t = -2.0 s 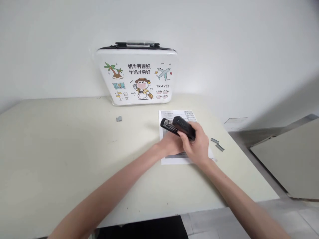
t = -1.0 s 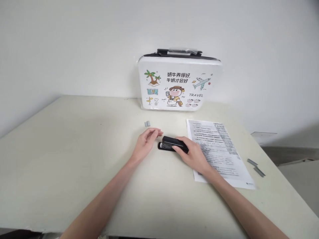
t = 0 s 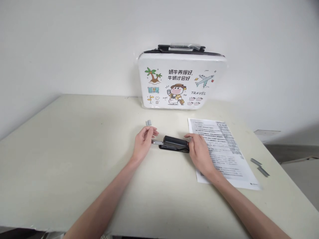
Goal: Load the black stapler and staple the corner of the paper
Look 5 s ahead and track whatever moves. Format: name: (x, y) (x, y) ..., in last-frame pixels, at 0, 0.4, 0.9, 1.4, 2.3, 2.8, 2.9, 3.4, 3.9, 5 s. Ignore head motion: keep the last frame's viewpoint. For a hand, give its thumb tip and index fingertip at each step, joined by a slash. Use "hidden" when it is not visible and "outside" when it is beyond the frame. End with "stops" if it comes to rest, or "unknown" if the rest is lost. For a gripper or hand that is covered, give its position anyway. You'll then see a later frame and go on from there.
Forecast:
black stapler with orange button: (175, 144) (176, 144) (172, 146) (173, 145) (182, 141) (172, 130) (164, 126) (158, 122) stops
long silver staple strip: hidden hidden hidden (158, 143) hidden hidden hidden (159, 148) (206, 144) (235, 155)
left hand: (153, 128)/(156, 132) (154, 128)/(158, 133) (149, 127)/(161, 135) (154, 129)/(163, 137) (165, 143)/(169, 135) (165, 143)/(164, 146) (165, 144)/(165, 147) (156, 134)/(164, 139) (169, 136)/(180, 145) (169, 138)/(175, 142)
right hand: (192, 140)/(185, 137) (177, 149)/(178, 142) (182, 154)/(174, 157) (177, 152)/(176, 159) (186, 146)/(185, 144) (167, 135)/(175, 132) (158, 130)/(167, 128) (163, 154)/(160, 146) (215, 151)/(212, 146) (241, 162)/(235, 158)

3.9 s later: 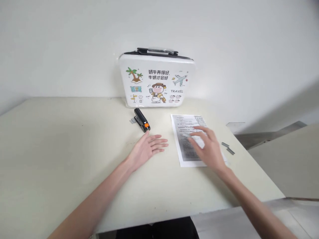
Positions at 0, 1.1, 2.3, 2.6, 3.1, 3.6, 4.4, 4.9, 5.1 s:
printed paper sheets: (194, 139) (194, 139) (194, 139) (195, 139) (187, 166) (149, 196) (102, 162) (106, 161) (107, 162)
long silver staple strip: (185, 135) (210, 143) (221, 145) (224, 146) stops
left hand: (152, 131)/(162, 137) (152, 133)/(158, 135) (153, 134)/(158, 136) (153, 133)/(158, 136) (149, 133)/(152, 133) (112, 123)/(114, 125) (98, 132)/(99, 130) (103, 136)/(101, 131) (102, 137)/(101, 132)
right hand: (192, 139)/(189, 136) (213, 147)/(209, 145) (211, 148)/(206, 139) (207, 149)/(205, 139) (204, 178)/(197, 164) (172, 206)/(163, 196) (114, 171)/(112, 162) (135, 140)/(133, 127) (139, 131)/(143, 118)

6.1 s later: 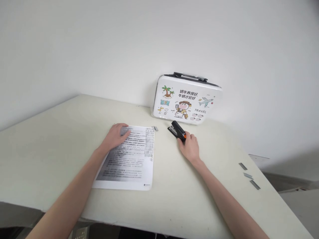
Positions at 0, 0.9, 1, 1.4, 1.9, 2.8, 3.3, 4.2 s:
black stapler with orange button: (178, 131) (190, 160) (189, 159) (187, 159) (188, 158) (185, 160) stops
printed paper sheets: (128, 156) (131, 153) (135, 152) (151, 146) stops
left hand: (130, 131)/(128, 127) (132, 130)/(132, 126) (139, 133)/(138, 128) (177, 157)/(180, 153) (188, 157)/(186, 153) (171, 155)/(169, 149) (154, 139)/(152, 135) (160, 134)/(158, 131)
right hand: (180, 139)/(184, 133) (206, 163)/(200, 158) (210, 152)/(200, 155) (211, 148)/(201, 153) (212, 147)/(202, 152) (208, 152)/(201, 158) stops

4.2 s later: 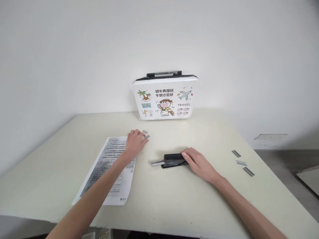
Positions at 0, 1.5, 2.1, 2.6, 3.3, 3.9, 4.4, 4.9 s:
short silver staple strip: (147, 137) (156, 164) (158, 164) (161, 163) (160, 164) stops
left hand: (146, 139)/(145, 137) (154, 158)/(147, 167) (155, 159)/(149, 167) (161, 160)/(155, 167) (161, 165)/(156, 164) (159, 164)/(158, 165) (156, 163)/(160, 162) (156, 163)/(158, 162)

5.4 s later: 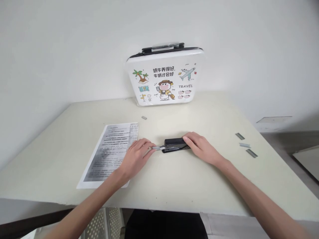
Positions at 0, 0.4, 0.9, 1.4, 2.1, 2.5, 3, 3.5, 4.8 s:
black stapler with orange button: (175, 145) (176, 144) (176, 144) (177, 151) (175, 150) (175, 150) (175, 150) (176, 150) (167, 154)
printed paper sheets: (112, 153) (112, 153) (112, 153) (112, 153) (111, 153) (114, 166) (134, 166) (143, 161) hidden
left hand: (154, 149)/(155, 148) (154, 149)/(154, 149) (153, 154)/(156, 151) (166, 158)/(162, 157) (134, 165)/(135, 151) (133, 208)/(134, 179) (143, 194)/(160, 180) (162, 192)/(169, 173) unknown
right hand: (184, 137)/(184, 144) (184, 137)/(184, 144) (182, 142)/(181, 141) (178, 152)/(178, 145) (177, 152)/(177, 145) (178, 152)/(177, 146) (178, 153)/(178, 146) (179, 151)/(178, 147) (161, 145)/(161, 143)

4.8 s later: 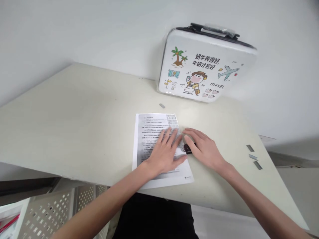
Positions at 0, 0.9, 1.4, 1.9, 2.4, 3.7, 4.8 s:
black stapler with orange button: (189, 147) (187, 147) (185, 148) (182, 147) (204, 144) (207, 163) (230, 157)
printed paper sheets: hidden (159, 147) (159, 145) (157, 145) (155, 147) (151, 149) (209, 144)
right hand: (186, 137)/(182, 134) (185, 138)/(182, 134) (184, 138)/(179, 134) (183, 139)/(177, 128) (180, 140)/(174, 130) (217, 171)/(218, 160) (238, 168)/(243, 162)

